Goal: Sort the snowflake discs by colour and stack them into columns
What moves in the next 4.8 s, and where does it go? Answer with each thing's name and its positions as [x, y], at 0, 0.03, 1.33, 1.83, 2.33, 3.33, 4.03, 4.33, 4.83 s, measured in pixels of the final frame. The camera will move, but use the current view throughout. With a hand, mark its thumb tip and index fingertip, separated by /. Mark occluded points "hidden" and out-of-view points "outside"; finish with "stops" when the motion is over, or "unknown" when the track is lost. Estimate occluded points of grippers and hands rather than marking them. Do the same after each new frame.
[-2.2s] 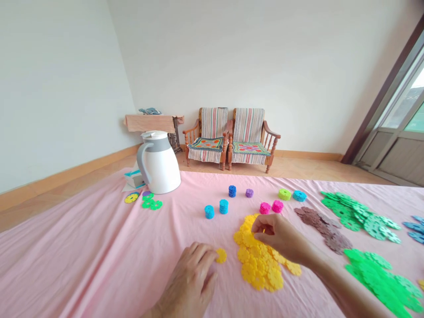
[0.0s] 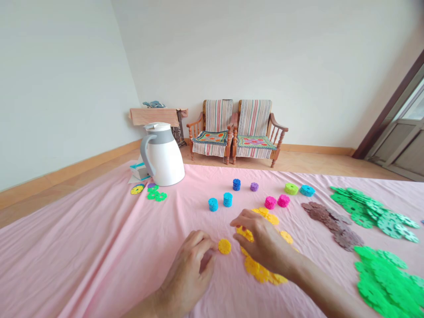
right hand: [238, 235]/[231, 230] [242, 232]/[235, 229] [232, 249]/[226, 241] [258, 237]/[249, 230] [248, 239]/[243, 232] [237, 251]/[228, 244] [229, 246]/[223, 242] [258, 222]/[247, 219] [249, 232]/[244, 230]

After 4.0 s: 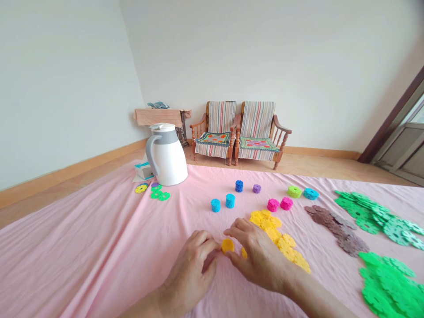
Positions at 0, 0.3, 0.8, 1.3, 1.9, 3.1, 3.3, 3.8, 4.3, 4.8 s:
right hand: [232, 247]/[226, 242] [260, 224]/[250, 220] [251, 234]/[247, 231] [238, 244]/[233, 238] [241, 234]/[235, 230] [234, 246]/[230, 241] [231, 248]/[227, 245] [262, 251]/[248, 242] [249, 254]/[247, 252] [235, 248]/[229, 245]

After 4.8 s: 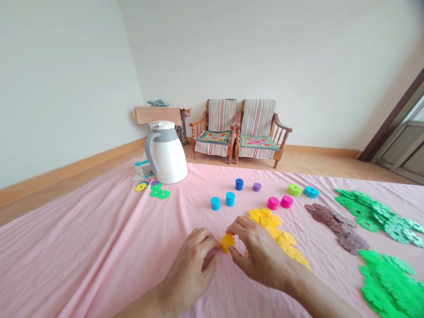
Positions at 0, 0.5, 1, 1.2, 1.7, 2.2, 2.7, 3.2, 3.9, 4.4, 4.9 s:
yellow snowflake disc: hidden hidden hidden [252, 222] [236, 231] [227, 240] [227, 241] [227, 241] hidden hidden hidden
yellow snowflake disc: hidden hidden hidden hidden hidden hidden [247, 231] [248, 232] [228, 240] stops
left hand: [212, 257]/[228, 253] [210, 259]/[228, 251] [211, 257]/[226, 251] [212, 256]/[226, 250] [212, 257]/[228, 252] [211, 257]/[228, 252] [211, 256]/[227, 251] [212, 256]/[227, 251] [211, 257]/[226, 250] [210, 256]/[221, 252] [244, 281]/[252, 283]
right hand: [235, 246]/[229, 243] [260, 217]/[254, 219] [257, 225]/[249, 218] [257, 225]/[248, 221] [240, 236]/[235, 235] [232, 244]/[229, 243] [251, 232]/[247, 231] [252, 234]/[249, 232] [237, 238]/[235, 240] [248, 224]/[248, 231] [302, 228]/[300, 232]

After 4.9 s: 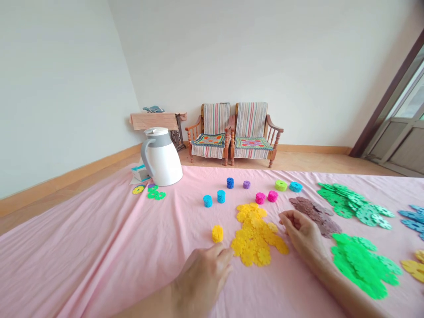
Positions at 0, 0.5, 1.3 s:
left hand: [229, 264]/[236, 265] [236, 256]/[239, 252] [215, 233]/[222, 229]

